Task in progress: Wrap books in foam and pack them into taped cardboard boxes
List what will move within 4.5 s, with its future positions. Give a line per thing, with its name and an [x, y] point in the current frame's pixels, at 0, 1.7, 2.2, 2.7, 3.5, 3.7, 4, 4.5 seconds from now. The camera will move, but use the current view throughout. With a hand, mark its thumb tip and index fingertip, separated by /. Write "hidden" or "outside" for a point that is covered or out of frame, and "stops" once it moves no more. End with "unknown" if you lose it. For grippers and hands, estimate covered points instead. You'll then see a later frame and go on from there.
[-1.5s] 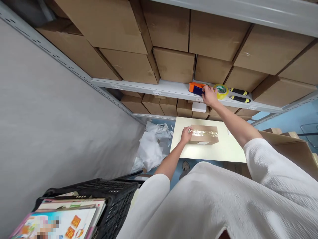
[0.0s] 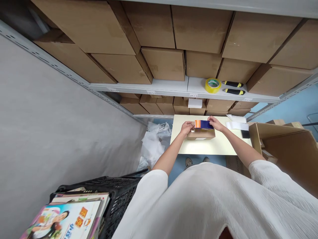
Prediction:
right hand: [210, 123]/[208, 121] [204, 128]/[207, 124] stops

